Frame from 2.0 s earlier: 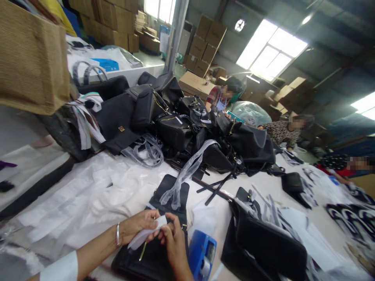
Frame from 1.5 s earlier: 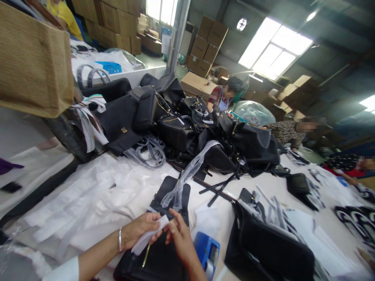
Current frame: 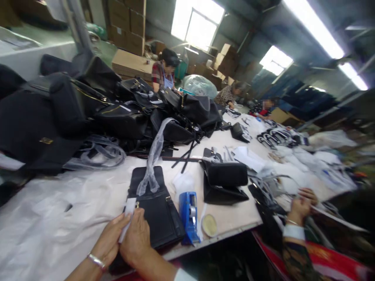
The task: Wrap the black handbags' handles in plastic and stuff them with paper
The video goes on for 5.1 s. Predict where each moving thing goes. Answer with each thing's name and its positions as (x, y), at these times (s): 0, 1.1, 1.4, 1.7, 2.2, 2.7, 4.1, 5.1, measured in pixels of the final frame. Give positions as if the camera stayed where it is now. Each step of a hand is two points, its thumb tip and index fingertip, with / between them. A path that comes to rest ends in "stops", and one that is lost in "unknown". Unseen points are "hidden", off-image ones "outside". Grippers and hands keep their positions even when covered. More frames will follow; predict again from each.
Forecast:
black handbag with gold zipper: (152, 218) (153, 221) (153, 219) (154, 221) (146, 220) (145, 224) (153, 219) (154, 198)
folded white paper wrap: (128, 216) (132, 219) (132, 218) (135, 220) (138, 218) (137, 222) (135, 222) (130, 210)
left hand: (139, 217)/(139, 212) (144, 217)/(142, 217) (144, 217)/(143, 215) (141, 216)/(142, 214) (140, 222)/(144, 210) (136, 225)/(142, 211) (139, 212)/(141, 219) (177, 187)/(172, 179)
right hand: (130, 231)/(136, 211) (203, 245)/(201, 254) unknown

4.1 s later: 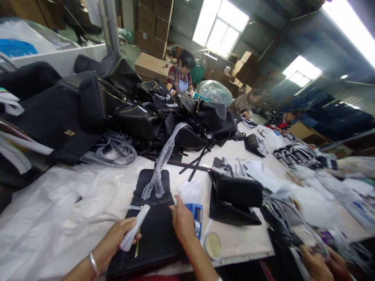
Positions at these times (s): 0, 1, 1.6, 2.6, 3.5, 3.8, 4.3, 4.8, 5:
black handbag with gold zipper: (154, 228) (157, 204) (158, 201) stops
folded white paper wrap: (135, 227) (126, 222) stops
white paper sheet: (190, 192) (190, 192) (193, 191) (196, 188) (193, 187) (193, 187) (197, 185) (193, 185) (178, 201)
left hand: (141, 220)/(141, 227) (182, 196)/(178, 187) (190, 192)/(191, 182) (189, 188)/(191, 178) (190, 187)/(191, 181) (190, 188)/(190, 181) (190, 188)/(190, 182) (189, 169)/(190, 176) (178, 176)/(187, 190)
right hand: (170, 211)/(171, 200) (201, 187)/(203, 181) (199, 184)/(199, 187) (205, 178)/(202, 183) (198, 180)/(197, 180) (199, 177)/(198, 179) (209, 172)/(208, 175) (202, 170)/(201, 173) (181, 181)/(180, 182)

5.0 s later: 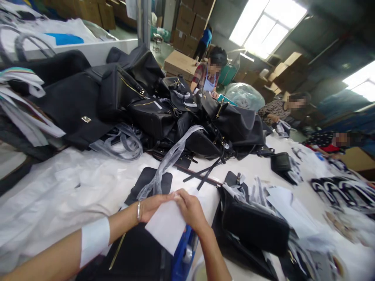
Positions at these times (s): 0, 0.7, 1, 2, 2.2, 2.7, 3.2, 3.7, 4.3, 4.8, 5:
black handbag with gold zipper: (139, 240) (137, 248) (132, 245) (142, 242) (143, 240) (140, 247) (140, 243) (142, 240) (141, 239) (150, 241) (154, 239)
white paper sheet: (168, 223) (138, 218) (160, 229) (175, 247) (175, 248) (179, 249) (176, 242) (177, 241) (177, 250) (183, 251) (185, 250)
left hand: (175, 192)/(182, 212) (140, 217)/(145, 207) (163, 229)/(171, 224) (179, 252)/(188, 243) (181, 248)/(189, 241) (184, 236)/(188, 230) (183, 234)/(187, 228) (182, 237)/(188, 233) (184, 241)/(184, 250) (192, 248)/(190, 258) (193, 248)/(190, 257)
right hand: (178, 198)/(176, 198) (161, 233)/(164, 226) (174, 232)/(170, 232) (186, 229)/(186, 223) (187, 229)/(187, 221) (200, 234)/(194, 221) (184, 237)/(183, 223) (186, 230)/(181, 232) (188, 240)/(185, 233) (195, 244)/(196, 228) (196, 246)/(196, 236)

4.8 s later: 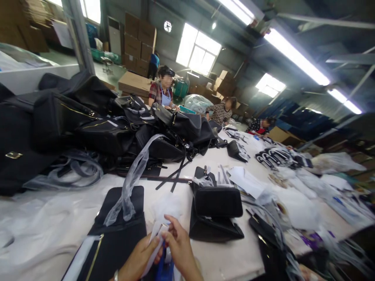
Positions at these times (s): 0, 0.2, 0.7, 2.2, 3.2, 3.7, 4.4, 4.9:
black handbag with gold zipper: (117, 246) (120, 242) (124, 233) (123, 240) (124, 247) (118, 249) (114, 255) (115, 249)
white paper sheet: (155, 244) (157, 242) (159, 235) (171, 238) (163, 248) (157, 249) (154, 251) (155, 248)
left hand: (162, 235)/(164, 248) (163, 235)/(164, 247) (164, 232)/(166, 244) (162, 249)/(172, 230) (172, 242)/(171, 248) (167, 242)/(164, 250) (164, 242)/(162, 250) (165, 241)/(164, 245)
right hand: (165, 232)/(165, 219) (166, 233)/(165, 225) (168, 229)/(167, 225) (175, 235)/(173, 236) (177, 245)/(175, 233) outside outside outside

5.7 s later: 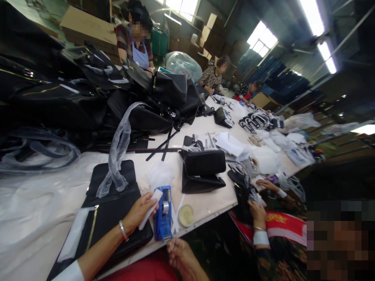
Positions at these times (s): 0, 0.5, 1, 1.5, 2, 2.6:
black handbag with gold zipper: (110, 215) (114, 212) (110, 214) (113, 209) (119, 204) (116, 211)
white paper sheet: (151, 206) (153, 206) (153, 207) (149, 206) (146, 208) (154, 198)
left hand: (159, 198)/(160, 200) (160, 198)/(161, 202) (162, 201)/(163, 203) (156, 195)/(159, 197) (153, 194)/(157, 195) (161, 197)/(155, 185)
right hand: (169, 246)/(169, 247) (165, 249)/(166, 255) (167, 200)/(161, 202) (163, 194)/(162, 189) (162, 192)/(155, 188) (155, 189)/(154, 193)

